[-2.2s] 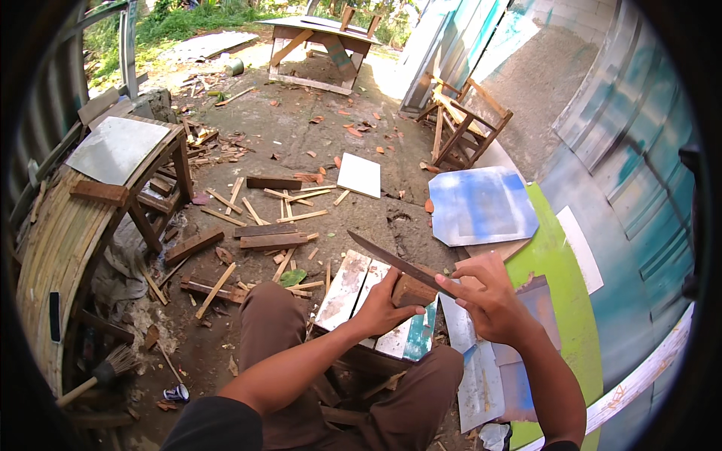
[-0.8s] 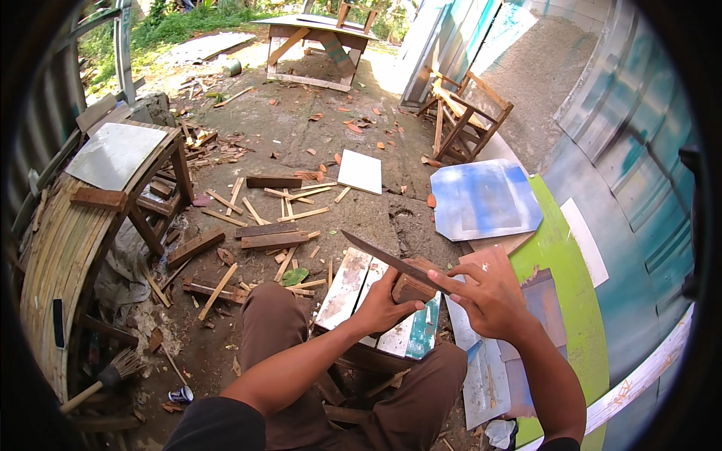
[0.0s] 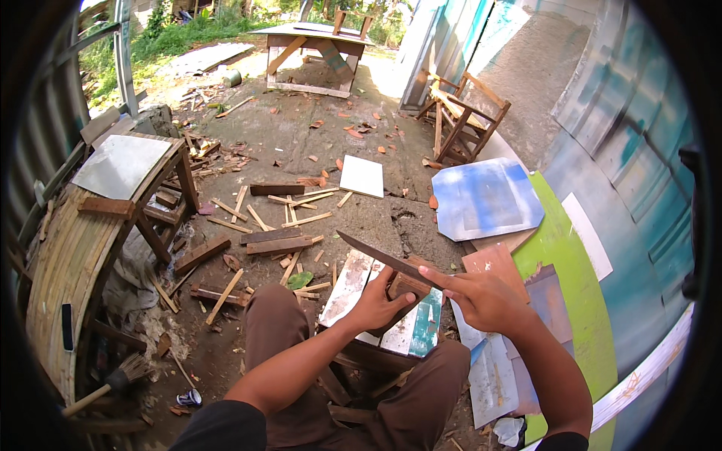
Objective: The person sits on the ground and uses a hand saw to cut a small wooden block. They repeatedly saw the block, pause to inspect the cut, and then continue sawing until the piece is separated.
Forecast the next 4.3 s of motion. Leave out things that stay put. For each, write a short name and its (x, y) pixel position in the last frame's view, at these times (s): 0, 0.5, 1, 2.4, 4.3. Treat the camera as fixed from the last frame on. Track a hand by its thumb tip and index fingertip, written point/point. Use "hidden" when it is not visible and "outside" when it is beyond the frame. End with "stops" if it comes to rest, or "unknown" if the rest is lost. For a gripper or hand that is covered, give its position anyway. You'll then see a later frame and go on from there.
machete with wooden handle: (406, 268) (404, 265) (405, 266) (444, 285) (365, 299)
dark brown wooden block: (406, 290) (398, 303) (402, 301) (356, 284) (356, 288)
left hand: (411, 293)/(403, 266) (410, 212)/(392, 145) (436, 216)/(441, 159) (345, 269)/(336, 253) (341, 287)/(335, 254)
right hand: (452, 295)/(426, 267) (447, 294)/(423, 266) (453, 295)/(424, 264) (441, 293)/(454, 271) (337, 324)/(370, 285)

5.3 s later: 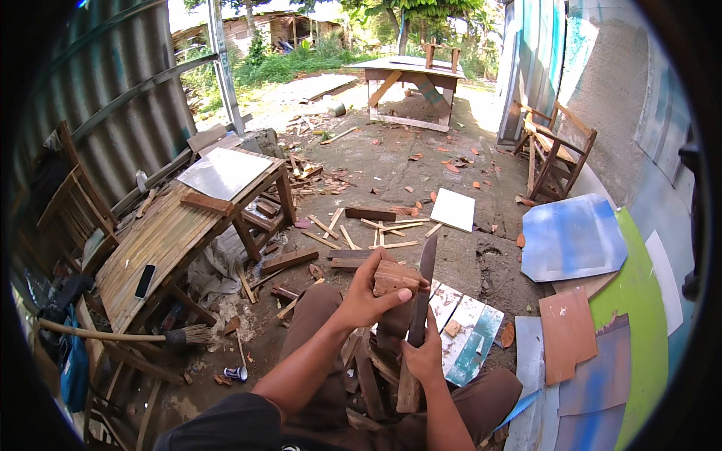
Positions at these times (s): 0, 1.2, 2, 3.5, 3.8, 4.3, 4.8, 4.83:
machete with wooden handle: (420, 316) (470, 306) (455, 305) (460, 298) (464, 298) (458, 306) (452, 299) (452, 300)
dark brown wooden block: (395, 302) (435, 315) (446, 317) (431, 311) (431, 313) (425, 316) stops
left hand: (410, 292)/(396, 268) (422, 267)/(459, 271) (425, 277)/(439, 307) (477, 198)/(473, 143) (490, 263)/(504, 212) (497, 289)/(516, 257) (485, 258)/(504, 212) (488, 250)/(505, 201)
right hand: (397, 339)/(423, 301) (495, 350)/(482, 309) (479, 349)/(465, 306) (485, 342)/(472, 301) (486, 336)/(472, 299) (481, 342)/(465, 307) stops

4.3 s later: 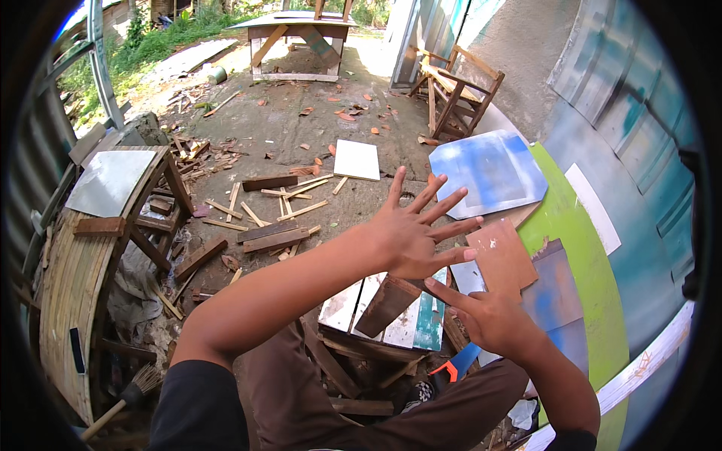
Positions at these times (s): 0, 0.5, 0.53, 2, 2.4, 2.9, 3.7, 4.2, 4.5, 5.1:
machete with wooden handle: (422, 284) (414, 279) (413, 279) (408, 285) (406, 283) (408, 283) (407, 288) (403, 288) (415, 293) (415, 280)
dark brown wooden block: (388, 304) (389, 302) (389, 302) (388, 304) (387, 303) (389, 306) (390, 307) (391, 297) (394, 293) (401, 290)
left hand: (470, 263)/(474, 219) (452, 232)/(462, 174) (456, 223)/(465, 163) (455, 225)/(453, 170) (455, 218)/(461, 148) (448, 231)/(445, 176) (442, 246)/(432, 212) (401, 325)/(368, 279) (405, 316)/(381, 272) (407, 316)/(381, 270)

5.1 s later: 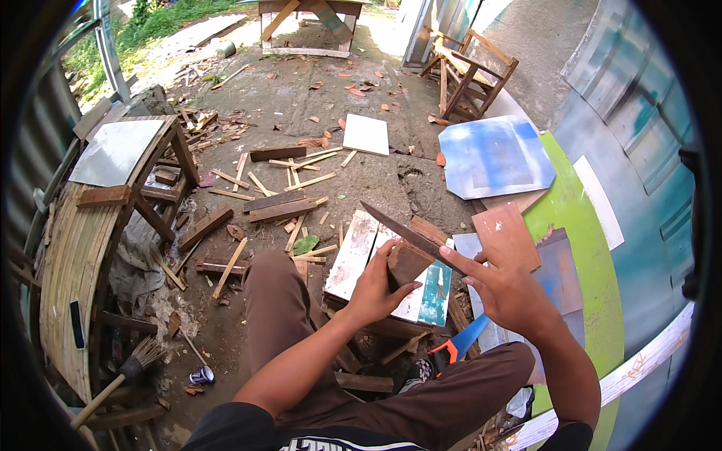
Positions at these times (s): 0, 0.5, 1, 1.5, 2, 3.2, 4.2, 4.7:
machete with wooden handle: (429, 247) (424, 242) (506, 221) (510, 244) (516, 256) (500, 252) stops
dark brown wooden block: (411, 259) (409, 260) (426, 262) (410, 254) (403, 251) (403, 258) (402, 257) (404, 251)
left hand: (416, 287)/(392, 238) (416, 283)/(395, 238) (423, 289)/(411, 241) (416, 277)/(400, 236) (413, 278)/(390, 248) (404, 267)/(382, 235) (404, 259)/(396, 237) (398, 251)/(393, 233)
right hand: (475, 284)/(450, 253) (471, 280)/(447, 249) (509, 261)/(510, 210) (506, 273)/(517, 235) (512, 270)/(527, 238) (496, 267)/(514, 234) stops

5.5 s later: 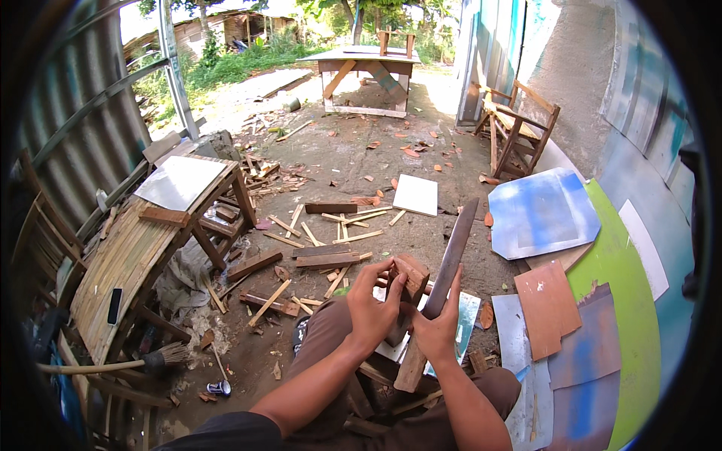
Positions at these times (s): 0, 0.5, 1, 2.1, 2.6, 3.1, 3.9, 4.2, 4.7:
machete with wooden handle: (440, 291) (436, 283) (444, 284) (438, 283) (437, 283) (444, 288) (443, 404) (439, 404) (434, 405)
dark brown wooden block: (404, 295) (400, 293) (407, 294) (408, 289) (409, 286) (416, 285) (400, 349) stops
left hand: (402, 275)/(392, 260) (394, 275)/(385, 263) (399, 273)/(395, 256) (415, 286)/(402, 273) (414, 283)/(406, 273) (438, 295)/(409, 260) (422, 375)/(441, 349) stops
right hand: (403, 307)/(462, 265) (399, 300)/(458, 259) (408, 301)/(463, 261) (406, 299)/(458, 261) (409, 297)/(458, 258) (422, 312)/(458, 268) (441, 409)/(460, 389) (434, 410)/(453, 388) (429, 414)/(447, 392)

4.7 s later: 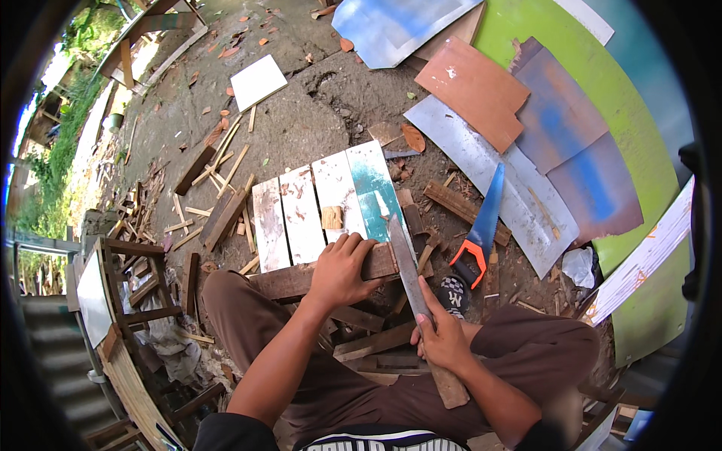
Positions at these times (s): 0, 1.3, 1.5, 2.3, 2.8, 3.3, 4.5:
machete with wooden handle: (419, 304) (415, 307) (414, 300) (420, 275) (413, 293) (409, 284) (284, 277)
dark brown wooden block: (327, 274) (328, 275) (328, 275) (332, 269) (326, 272) (327, 273) (305, 279)
left hand: (379, 281)/(372, 242) (377, 285)/(373, 246) (378, 286)/(374, 246) (377, 275)/(369, 241) (378, 276)/(370, 241) (377, 279)/(373, 244) (347, 262)/(278, 254)
right hand: (420, 319)/(421, 279) (413, 327)/(421, 285) (412, 322)/(419, 279) (418, 287)/(420, 248) (415, 308)/(418, 268) (410, 295)/(410, 254) (382, 335)/(307, 297)

